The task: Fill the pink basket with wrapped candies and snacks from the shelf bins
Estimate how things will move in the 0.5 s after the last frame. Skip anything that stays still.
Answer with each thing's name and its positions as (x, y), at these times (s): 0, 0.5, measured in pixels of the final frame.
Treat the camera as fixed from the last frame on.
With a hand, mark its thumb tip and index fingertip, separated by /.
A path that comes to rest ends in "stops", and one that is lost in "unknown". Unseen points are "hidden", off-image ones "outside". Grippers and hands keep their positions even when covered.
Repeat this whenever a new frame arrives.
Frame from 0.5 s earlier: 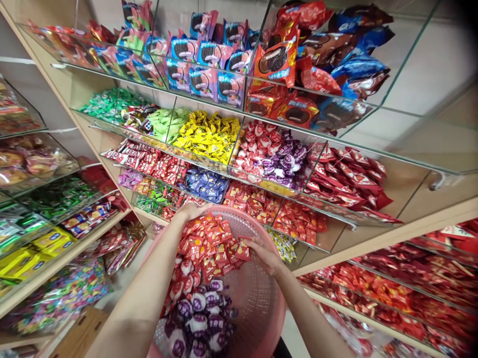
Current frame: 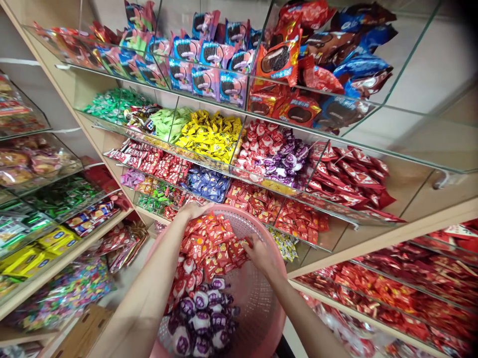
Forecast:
right hand: (245, 243)/(247, 238) (239, 246)/(239, 248)

